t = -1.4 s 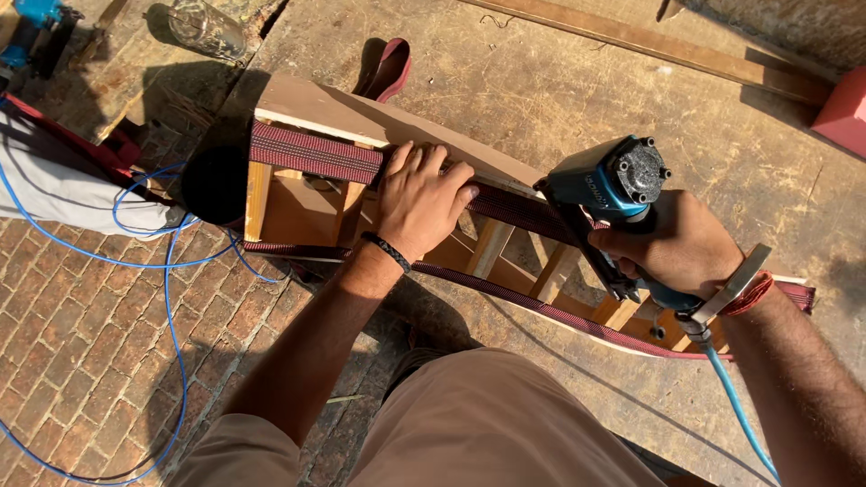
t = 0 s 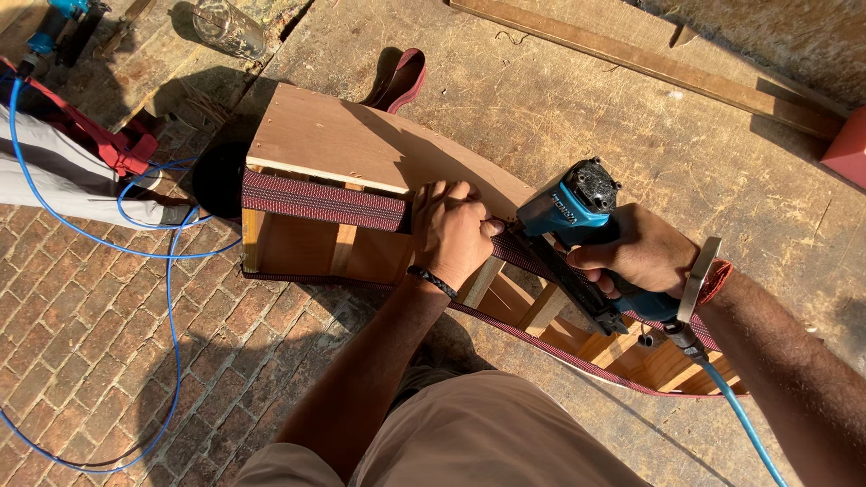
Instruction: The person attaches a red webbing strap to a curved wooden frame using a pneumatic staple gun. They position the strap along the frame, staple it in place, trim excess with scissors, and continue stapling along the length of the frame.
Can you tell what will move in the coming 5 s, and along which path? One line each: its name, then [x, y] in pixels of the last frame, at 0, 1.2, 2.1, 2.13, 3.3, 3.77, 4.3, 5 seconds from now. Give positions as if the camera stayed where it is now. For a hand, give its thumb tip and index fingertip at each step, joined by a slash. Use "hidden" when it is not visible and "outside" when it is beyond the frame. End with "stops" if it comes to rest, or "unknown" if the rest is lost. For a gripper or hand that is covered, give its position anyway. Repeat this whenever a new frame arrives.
blue pneumatic staple gun: [582, 230] [566, 284] [705, 320] [707, 319] [639, 289] [716, 377] [690, 364] [621, 394]
curved wooden frame: [460, 237] [480, 238] [448, 251] [447, 248] [493, 238] [495, 191] [498, 210] [517, 238]
left hand: [489, 221]/[479, 223] [516, 206]/[493, 210] [572, 273]/[552, 256] [572, 275]/[553, 257] [580, 234]/[563, 224] [591, 184]/[572, 172] [640, 286]/[628, 241] [609, 309]/[624, 290]
right hand: [566, 262]/[582, 271] [600, 332]/[609, 303] [687, 357]/[702, 361] [685, 360]/[700, 363] [646, 336]/[656, 318] [693, 400]/[716, 376] [667, 385]/[686, 387] [648, 429]/[645, 396]

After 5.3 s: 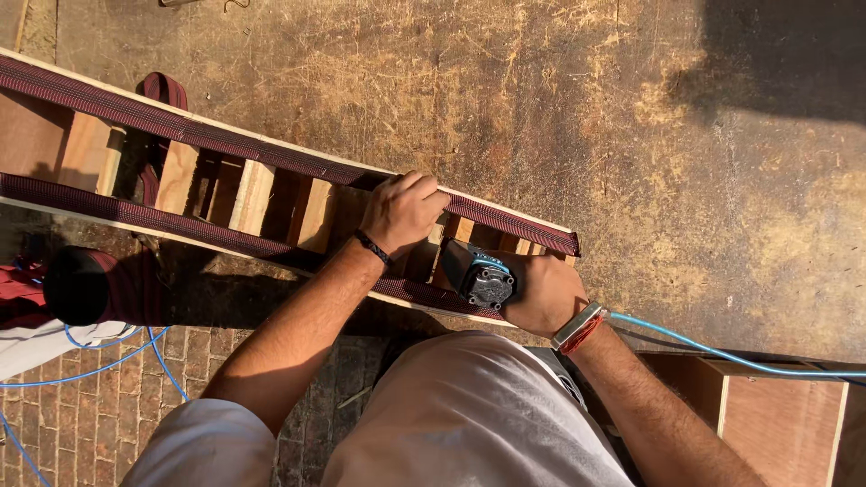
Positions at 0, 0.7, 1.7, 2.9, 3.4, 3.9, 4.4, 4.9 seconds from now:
blue pneumatic staple gun: [480, 277] [531, 244] [537, 187] [465, 133] [598, 233] [566, 255] [573, 203] [570, 189]
curved wooden frame: [271, 200] [262, 206] [251, 192] [251, 195] [264, 203] [287, 209] [285, 203] [269, 199]
left hand: [437, 202]/[439, 205] [425, 227]/[422, 230] [390, 195]/[399, 178] [369, 177]/[372, 173] [476, 238]/[483, 224] [463, 230]/[484, 224] [463, 224]/[479, 219] [460, 219]/[478, 214]
right hand: [512, 301]/[511, 275] [531, 281]/[546, 268] [536, 213]/[534, 205] [466, 150]/[466, 164] [590, 268]/[590, 235] [565, 283]/[577, 265] [571, 223]/[556, 220] [570, 209]/[567, 204]

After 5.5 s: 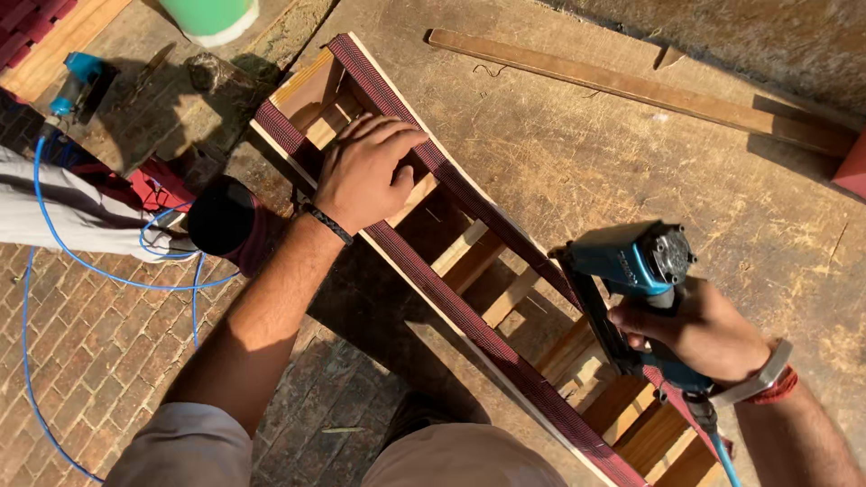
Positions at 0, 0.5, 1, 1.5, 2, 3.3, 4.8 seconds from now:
blue pneumatic staple gun: [636, 291] [476, 161] [487, 163] [496, 133] [538, 229] [749, 433] [749, 433]
curved wooden frame: [487, 277] [466, 279] [461, 272] [467, 275] [476, 288] [464, 259] [487, 275]
left hand: [407, 170]/[419, 140] [390, 141]/[377, 139] [389, 144]/[385, 143] [392, 143]/[407, 134] [393, 126]/[400, 118] [444, 270]/[445, 228] [322, 263]/[315, 225]
right hand: [620, 316]/[628, 321] [465, 202]/[480, 208] [484, 203]/[496, 209] [499, 165]/[494, 173] [548, 276]/[559, 241] [586, 400]/[656, 370] [276, 315]/[272, 292]

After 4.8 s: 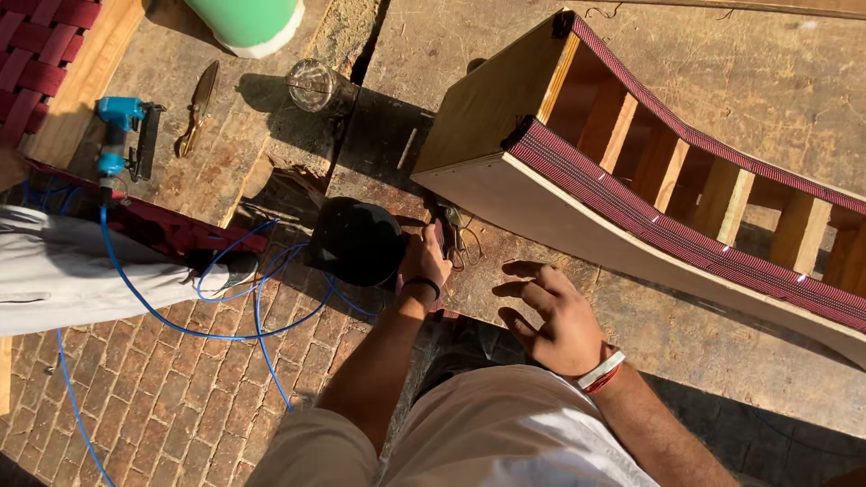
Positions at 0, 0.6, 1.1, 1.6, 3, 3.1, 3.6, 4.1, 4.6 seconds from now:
red webbing strap: [440, 237] [425, 258] [593, 368] [660, 335] [805, 394] [820, 400] outside outside outside
brass-handled scissors: [460, 237] [460, 237] [460, 237] [497, 251] [384, 160] [388, 159] [443, 183] hidden hidden
left hand: [450, 256]/[431, 218] [416, 284]/[434, 279] [525, 371]/[501, 372] [496, 248]/[481, 244] [393, 185]/[380, 177] [398, 190]/[384, 179] [495, 272]/[492, 241] [838, 396]/[803, 394] [740, 259]/[714, 261]
right hand: [506, 315]/[499, 291] [463, 266]/[448, 279] [681, 381]/[666, 331] [670, 364]/[647, 347] unknown

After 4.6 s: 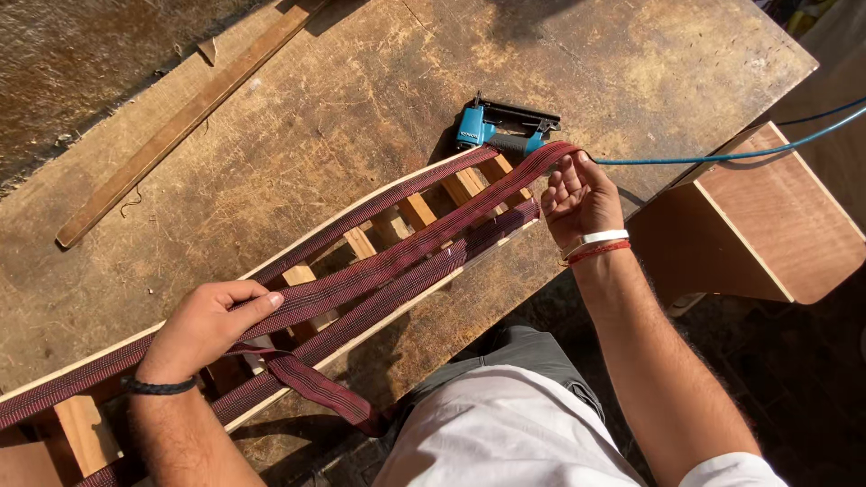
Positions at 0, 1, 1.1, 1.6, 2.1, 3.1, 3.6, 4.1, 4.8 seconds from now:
blue pneumatic staple gun: [503, 129] [503, 129] [503, 129] [489, 115] [475, 118] [538, 172] [535, 170] [461, 154] [292, 191]
red webbing strap: [399, 254] [376, 233] [389, 246] [412, 257] [417, 254] [417, 260] [418, 258] [467, 230] [354, 305]
left hand: [277, 300]/[279, 309] [449, 161]/[465, 150] [462, 182]/[485, 168] [482, 183]/[477, 183] [483, 188]/[481, 189] [472, 194]/[479, 187] [471, 196]/[477, 185] [473, 262]/[455, 263] [336, 340]/[315, 370]
right hand: [577, 160]/[575, 163] [489, 137]/[481, 148] [499, 141]/[489, 148] [496, 153]/[490, 138] [496, 141]/[493, 107] [557, 191]/[553, 175] [553, 187]/[554, 173] [481, 179]/[463, 139] [309, 232]/[275, 172]

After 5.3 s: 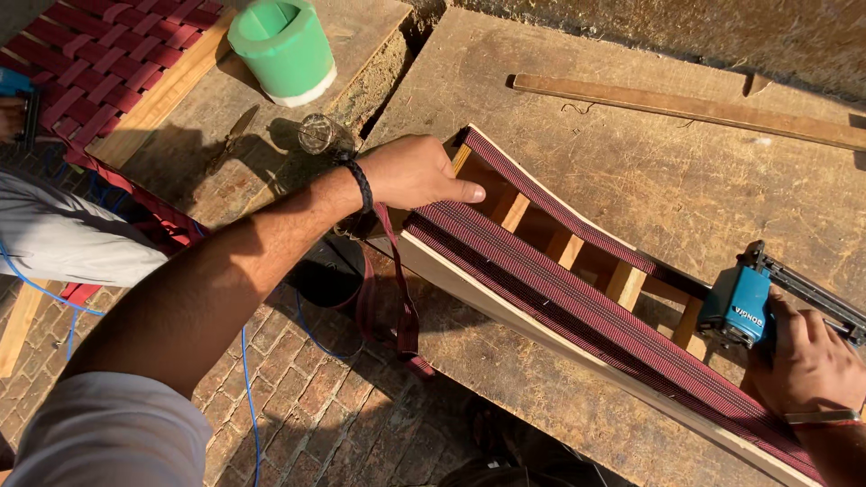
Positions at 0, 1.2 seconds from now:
blue pneumatic staple gun: [758, 304] [772, 316]
red webbing strap: [582, 304] [605, 308]
left hand: [476, 199]/[413, 198] [450, 165]/[444, 169]
right hand: [748, 344]/[775, 297] [787, 360]/[803, 318]

